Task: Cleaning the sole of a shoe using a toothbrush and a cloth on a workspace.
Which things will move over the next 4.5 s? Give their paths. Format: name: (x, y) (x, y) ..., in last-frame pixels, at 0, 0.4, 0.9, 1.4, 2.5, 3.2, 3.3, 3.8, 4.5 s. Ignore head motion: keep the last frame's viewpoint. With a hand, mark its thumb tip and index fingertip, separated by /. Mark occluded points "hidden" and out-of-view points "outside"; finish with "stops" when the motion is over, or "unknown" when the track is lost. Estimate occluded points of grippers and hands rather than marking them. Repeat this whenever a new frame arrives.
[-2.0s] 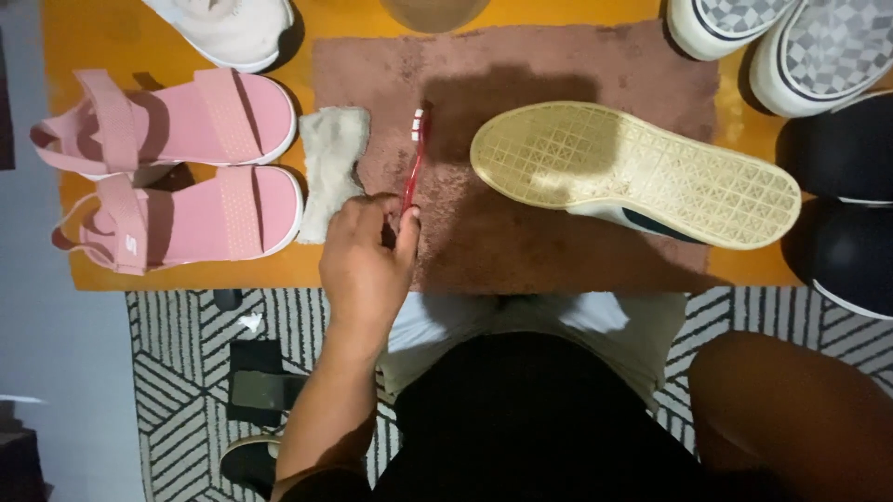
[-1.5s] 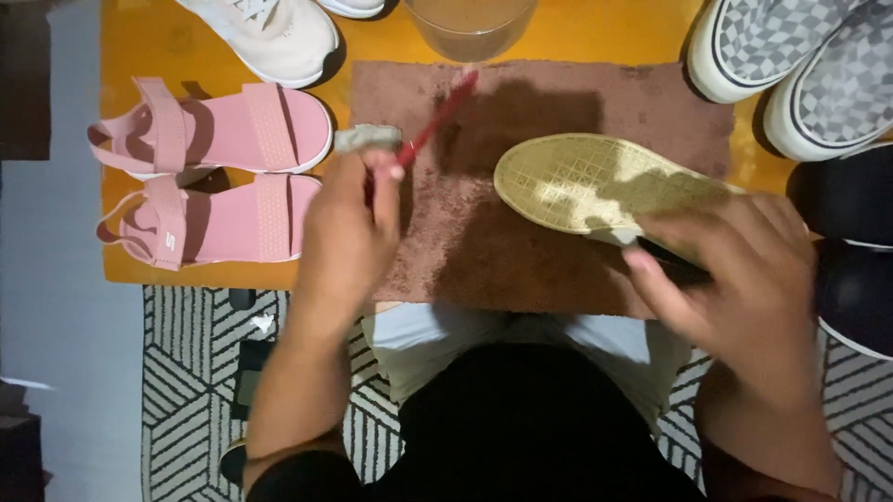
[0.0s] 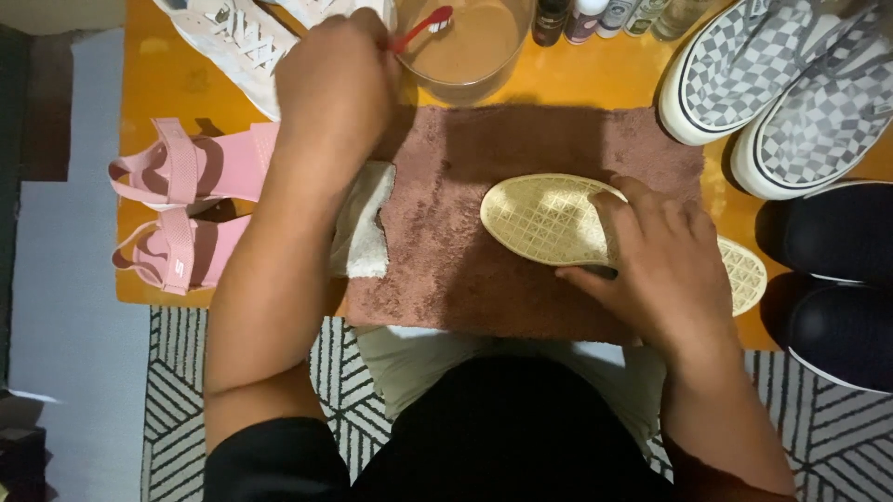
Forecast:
red toothbrush: (400, 42) (370, 147) (453, 248) (457, 246) (452, 239) (467, 260) (456, 248) (470, 248) (462, 230)
sneaker with tan rubber sole: (624, 237) (623, 230) (604, 216) stops
left hand: (371, 61)/(378, 56) (354, 187)/(366, 178) (441, 277)/(442, 251) (450, 274)/(452, 249) (442, 271)/(447, 250) (449, 277)/(455, 269) (441, 272)/(447, 256) (456, 271)/(461, 268) (457, 258)/(455, 258)
right hand: (565, 274)/(604, 196) (561, 270)/(608, 187) (544, 252)/(588, 183) (542, 249)/(588, 175) (536, 247)/(584, 172) stops

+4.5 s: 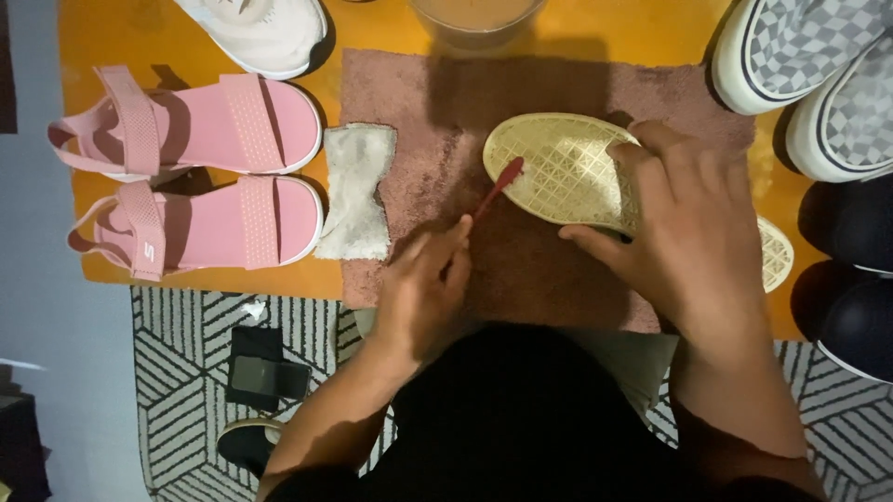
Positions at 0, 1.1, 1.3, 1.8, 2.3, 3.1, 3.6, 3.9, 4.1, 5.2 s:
red toothbrush: (479, 213) (495, 206) (486, 196) (495, 195) (508, 196) (508, 184) (514, 183) (508, 175) (518, 182) (510, 170)
left hand: (472, 246)/(470, 246) (484, 243)/(489, 228) (476, 232)/(481, 238) (485, 235)/(487, 211) (487, 226)/(498, 209) (491, 220)/(500, 203) (492, 214)/(505, 192) (496, 210)/(500, 184) (501, 213)/(506, 186) (499, 208)/(501, 176)

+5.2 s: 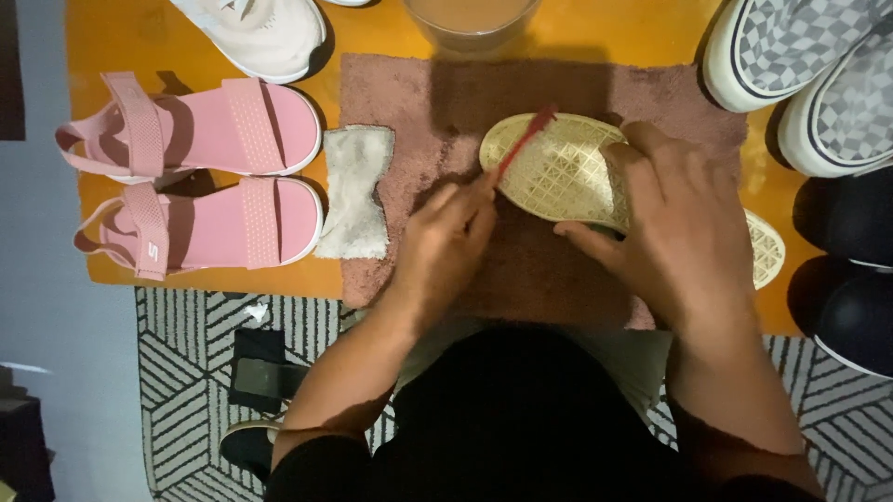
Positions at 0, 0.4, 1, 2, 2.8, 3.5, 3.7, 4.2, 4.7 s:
red toothbrush: (504, 167) (525, 185) (526, 191) (518, 183) (509, 178) (514, 182) (521, 190) (511, 199) (492, 218)
sneaker with tan rubber sole: (632, 192) (629, 192) (632, 191) (631, 192) (630, 192) (632, 192) (631, 192) (630, 201) (633, 212)
left hand: (494, 204)/(496, 173) (508, 222)/(517, 192) (501, 224)/(513, 194) (501, 215)/(510, 195) (495, 213)/(504, 194) (497, 213)/(506, 190) (499, 221)/(504, 211) (486, 239)/(496, 207) (483, 263)/(487, 235)

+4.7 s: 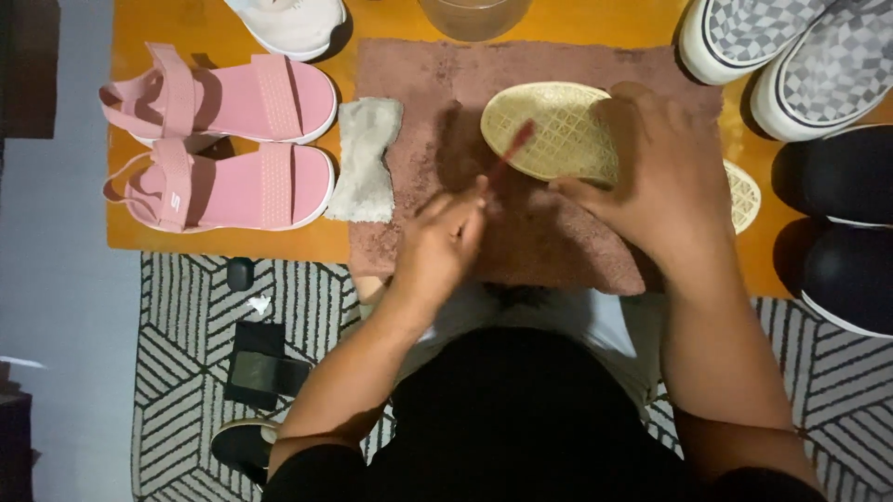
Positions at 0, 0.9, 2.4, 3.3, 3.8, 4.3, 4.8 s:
red toothbrush: (493, 170) (492, 190) (496, 190) stops
right hand: (550, 188)/(602, 108) (553, 190)/(603, 116) (551, 189)/(600, 113) (553, 187)/(614, 93) (550, 188)/(615, 93) (552, 187)/(601, 107) (556, 184)/(600, 107)

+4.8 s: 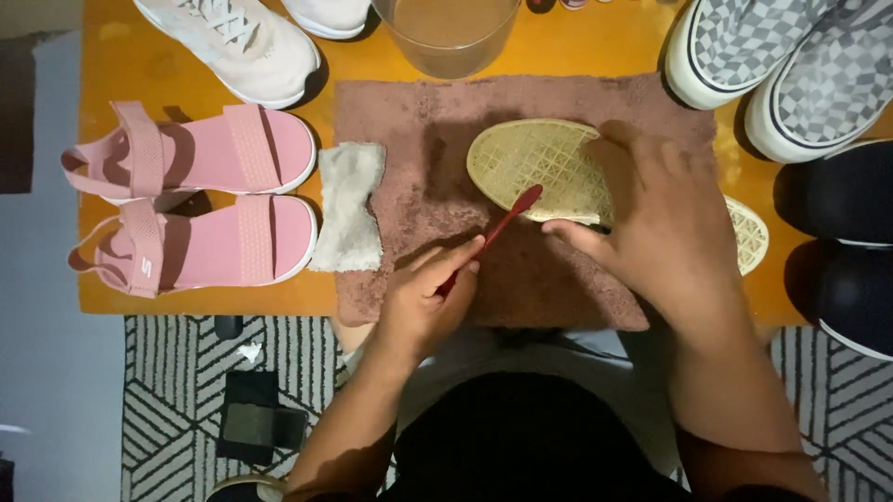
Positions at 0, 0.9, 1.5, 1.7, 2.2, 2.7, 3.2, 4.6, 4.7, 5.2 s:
red toothbrush: (490, 238) (486, 239) (484, 237) (487, 235) (487, 233) (487, 231) (488, 233) (463, 239) (459, 234) (466, 224)
left hand: (473, 265)/(483, 243) (472, 267)/(478, 242) (472, 263)/(478, 236) (474, 263)/(480, 235) (472, 260)/(477, 234) (470, 259)/(477, 233) (472, 259)/(478, 233) (452, 274)/(456, 246) (453, 284)/(456, 247) (458, 267)/(463, 235)

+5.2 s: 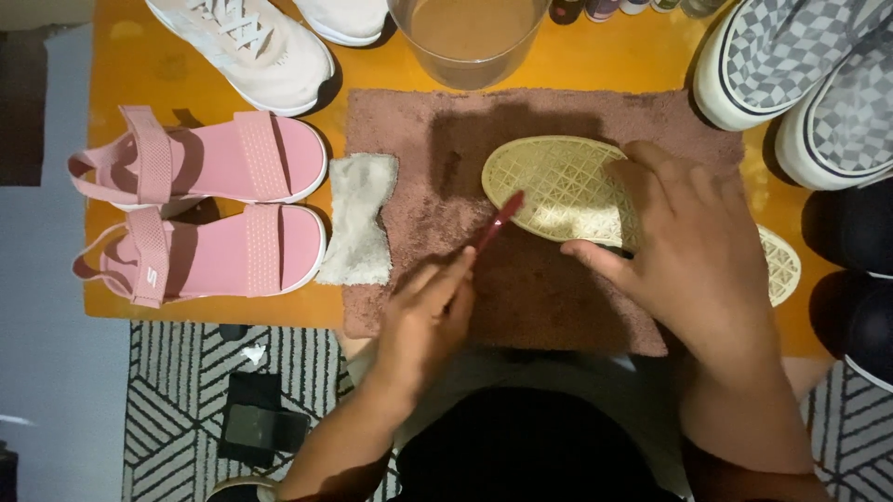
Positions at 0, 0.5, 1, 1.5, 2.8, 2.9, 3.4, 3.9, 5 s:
red toothbrush: (480, 245) (481, 240) (474, 255) (482, 249) (492, 236) (504, 247) (502, 240) (504, 240) (500, 224)
left hand: (470, 289)/(476, 258) (472, 286)/(479, 257) (462, 303)/(473, 266) (469, 292)/(478, 263) (479, 278)/(486, 254) (484, 282)/(489, 255) (482, 274)/(487, 244) (480, 275)/(488, 244) (484, 266)/(489, 233)

